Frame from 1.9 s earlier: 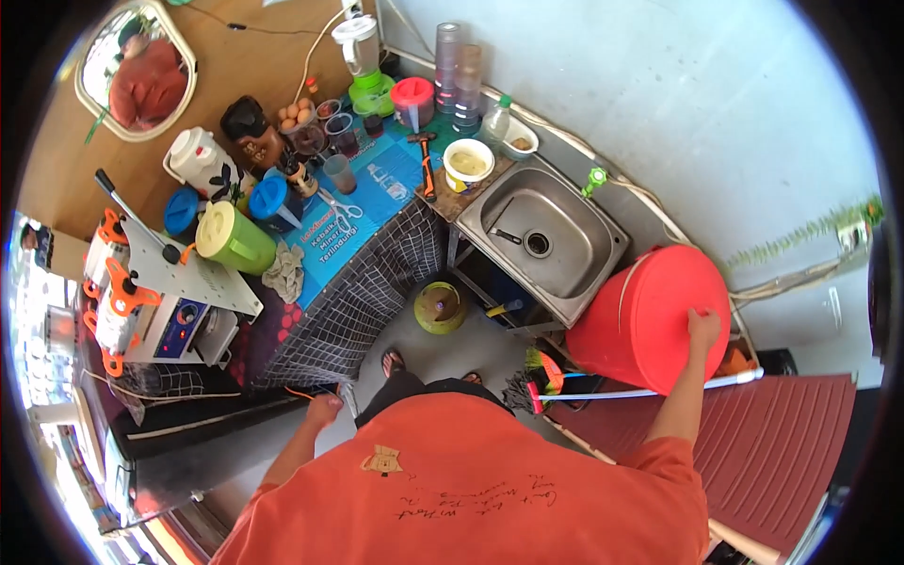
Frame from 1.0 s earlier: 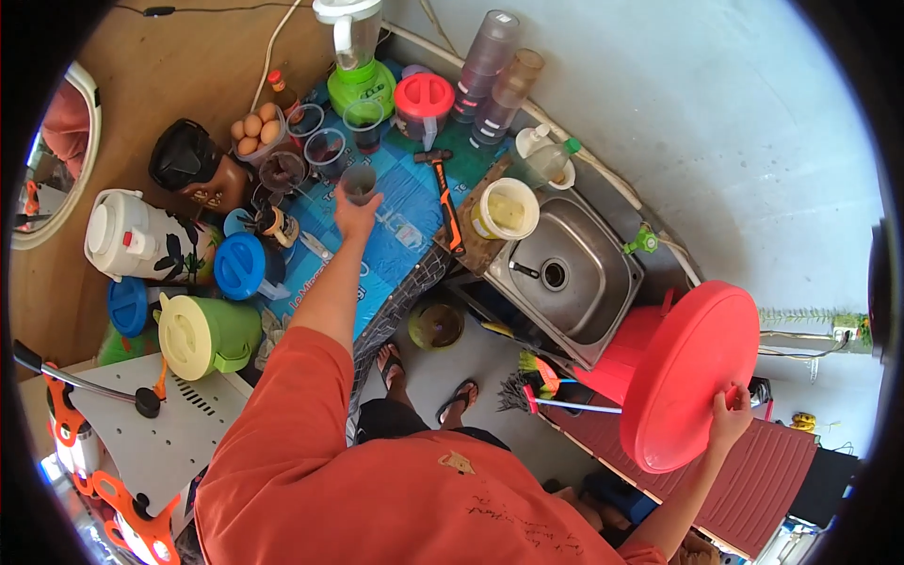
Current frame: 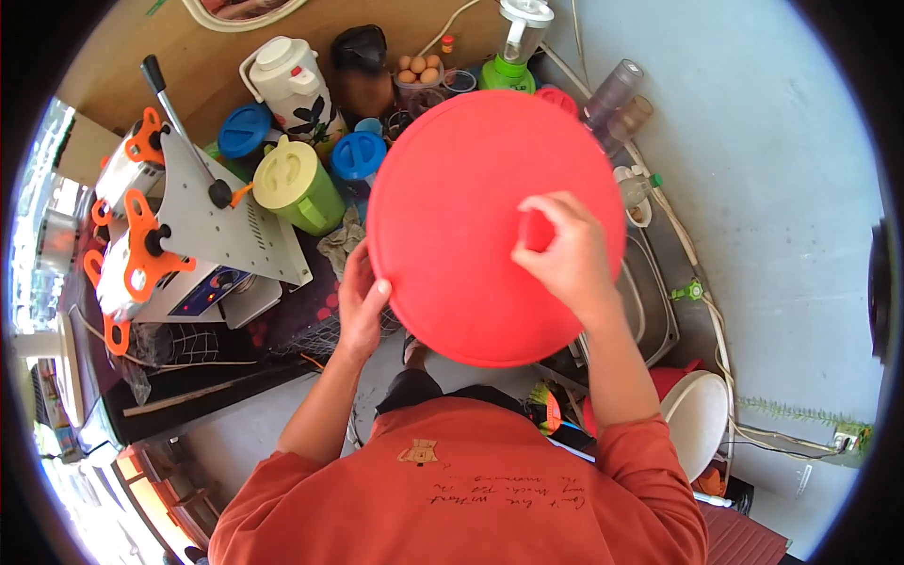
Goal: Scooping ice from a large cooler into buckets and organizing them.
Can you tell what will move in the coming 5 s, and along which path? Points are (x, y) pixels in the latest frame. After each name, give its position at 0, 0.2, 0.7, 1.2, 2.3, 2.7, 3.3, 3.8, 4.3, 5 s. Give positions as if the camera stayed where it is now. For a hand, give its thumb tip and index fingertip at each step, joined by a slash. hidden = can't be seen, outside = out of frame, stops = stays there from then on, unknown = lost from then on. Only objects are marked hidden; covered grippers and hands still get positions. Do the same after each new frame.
round red cooler lid: (496, 229) (416, 257) (413, 246) (431, 246) (445, 229) (448, 233) (490, 244) stops
orange plastic ice scoop: hidden hidden hidden hidden hidden hidden hidden (665, 442) (634, 413) (662, 428)
left hand: (397, 287)/(375, 237) (359, 308)/(328, 276) (374, 301)/(350, 281) (407, 326)/(396, 313) (426, 303)/(419, 298) (419, 301)/(417, 297) (446, 341)/(444, 332) (676, 409)/(680, 404) (625, 390)/(629, 387) (659, 404)/(653, 415)
right hand: (525, 244)/(528, 210) (436, 265)/(437, 241) (432, 260)/(428, 240) (454, 270)/(444, 251) (454, 250)/(445, 219) (462, 257)/(471, 221) (553, 428)/(560, 424) (540, 512)/(541, 511) (627, 476)/(631, 483) (607, 471)/(595, 453)

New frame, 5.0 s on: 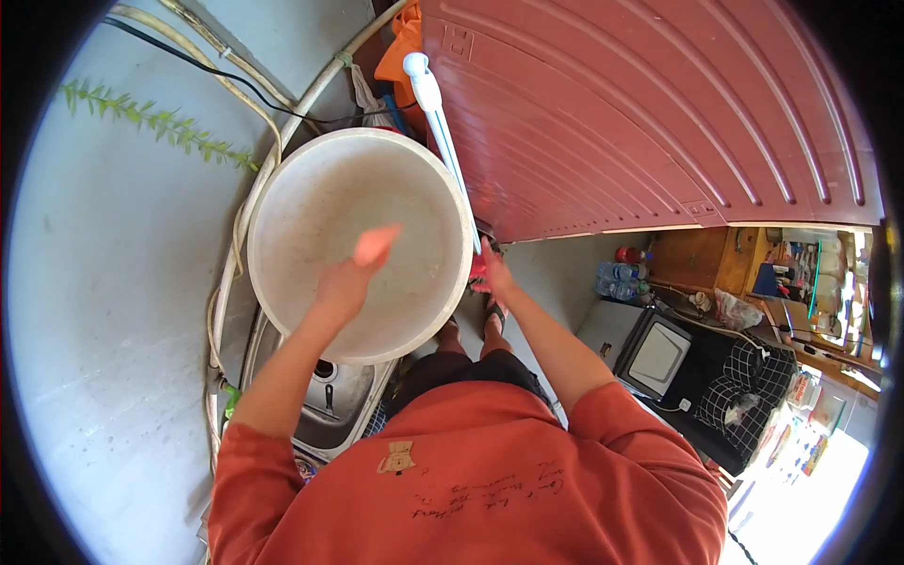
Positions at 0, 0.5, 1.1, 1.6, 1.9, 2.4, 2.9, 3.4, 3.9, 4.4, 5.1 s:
large red cooler with white interior: (362, 246) (360, 257) (376, 254) (388, 272) (373, 294) (377, 329) (372, 356) (355, 366) (352, 376) (362, 356) (365, 351)
orange plastic ice scoop: (373, 247) (407, 296) (431, 301) (469, 314) (465, 327) hidden hidden hidden hidden (379, 410) (323, 372)
left hand: (350, 287)/(368, 267) (402, 357)/(397, 340) (429, 363)/(421, 358) (481, 390)/(469, 387) (490, 406)/(471, 400) (443, 448)/(411, 420) (396, 461)/(376, 430) (378, 461)/(362, 432) (374, 473)/(361, 444) (381, 424)/(376, 403) (342, 400)/(335, 396)
right hand: (478, 241)/(463, 262) (426, 248)/(415, 268) (449, 252)/(430, 271) (488, 247)/(463, 263) (490, 231)/(472, 252) (515, 225)/(500, 235) (542, 224)/(523, 226) (542, 212)/(521, 214) (537, 194)/(522, 196) (547, 184)/(530, 183) (552, 183)/(535, 177)

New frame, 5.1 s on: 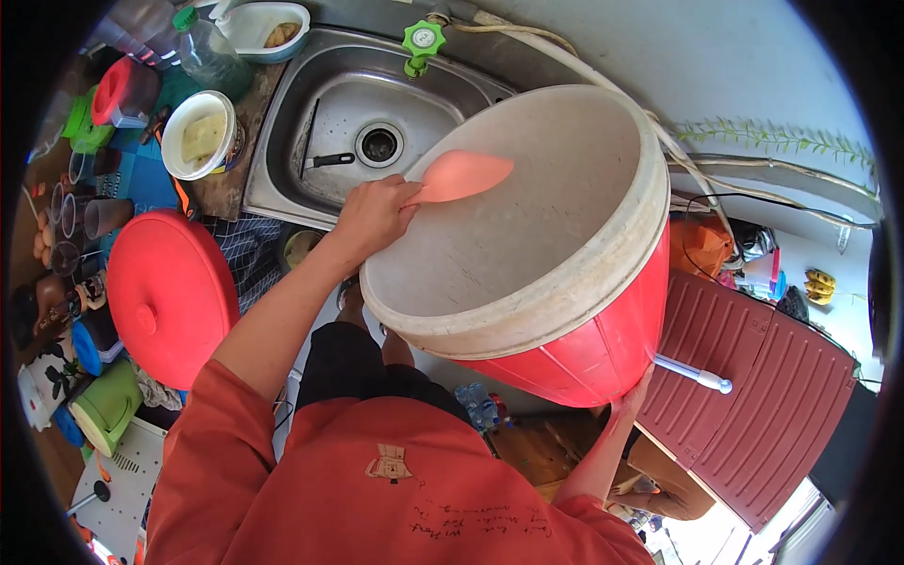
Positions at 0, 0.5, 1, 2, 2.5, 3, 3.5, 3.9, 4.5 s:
right hand: (652, 365)/(640, 348) (657, 365)/(643, 346) (651, 363)/(642, 345) (666, 369)/(655, 350) (670, 367)/(657, 348) (672, 369)/(659, 348) (675, 373)/(664, 352) stops

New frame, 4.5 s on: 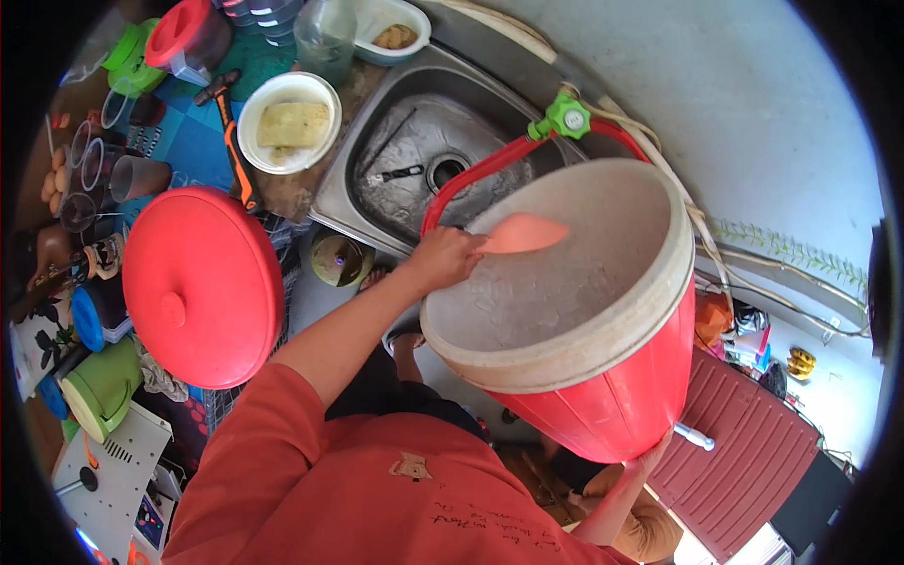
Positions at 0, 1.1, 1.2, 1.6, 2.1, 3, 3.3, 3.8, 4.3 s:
orange plastic ice scoop: (521, 234) (516, 231) (516, 231) (513, 228) (512, 227) (510, 223) (509, 221) (508, 219) (503, 215)
left hand: (476, 259)/(482, 244) (473, 254)/(480, 238) (473, 254)/(480, 238) (471, 249)/(474, 239) (469, 248)/(475, 233) (470, 243)/(475, 231) (470, 243)/(475, 229) (471, 240)/(473, 230) (467, 235)/(465, 228)

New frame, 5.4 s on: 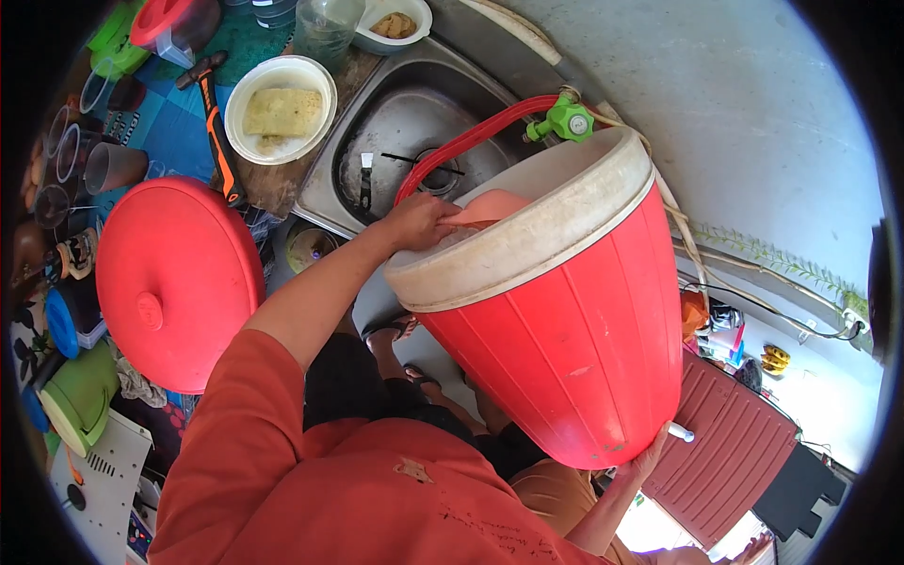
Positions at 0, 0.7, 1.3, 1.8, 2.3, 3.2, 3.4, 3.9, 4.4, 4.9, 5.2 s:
large red cooler with white interior: (551, 297) (551, 294) (554, 303) (554, 307) (549, 300) (544, 293) (549, 304) (561, 318) (576, 327) (584, 329) (590, 331)
orange plastic ice scoop: (489, 208) (483, 206) (503, 215) (479, 211) hidden hidden (498, 208) (503, 217) (520, 220) (527, 207) (522, 198)
left hand: (449, 232)/(461, 217) (449, 230)/(462, 217) (455, 234)/(463, 219) (450, 233)/(457, 220) (443, 224)/(447, 220) (454, 218)/(456, 218) (459, 228)/(466, 218) (464, 236)/(459, 225) (483, 229)/(477, 214) (489, 217)/(478, 213) (507, 209)/(506, 183)
right hand: (667, 423)/(656, 405) (668, 423)/(658, 405) (646, 429)/(638, 408) (650, 431)/(641, 411) (668, 440)/(658, 418) (673, 437)/(663, 413) (655, 436)/(646, 414) (630, 432)/(621, 413) (612, 427)/(608, 414) (597, 425)/(593, 413) (584, 424)/(583, 414)

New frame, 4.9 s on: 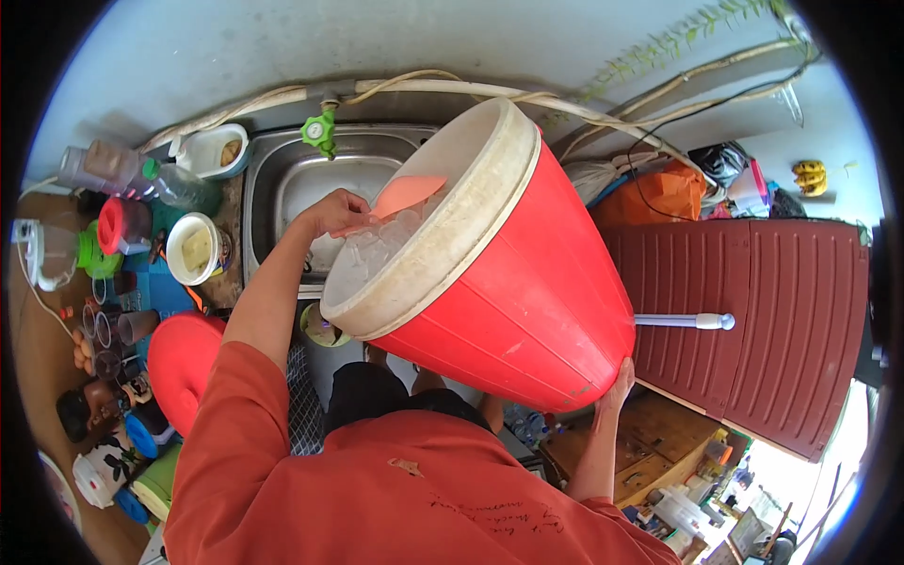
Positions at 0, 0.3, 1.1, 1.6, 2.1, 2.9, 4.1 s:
large red cooler with white interior: (482, 268) (501, 266) (519, 268) (534, 260) (548, 230) (564, 238) (548, 225)
orange plastic ice scoop: (403, 196) (403, 191) (420, 167) (504, 154) (545, 132) (553, 219) (337, 340)
left hand: (374, 225)/(366, 228) (386, 209)/(387, 188) (396, 206)/(388, 173) (463, 171)/(455, 160) (501, 142)/(500, 137) (504, 256)/(495, 241) (375, 364)/(374, 354)
right hand: (625, 358)/(619, 346) (612, 363)/(610, 352) (572, 337)/(561, 326) (542, 318)/(521, 309) (521, 302)/(503, 293) (588, 312)/(562, 297) (577, 278)/(561, 269)

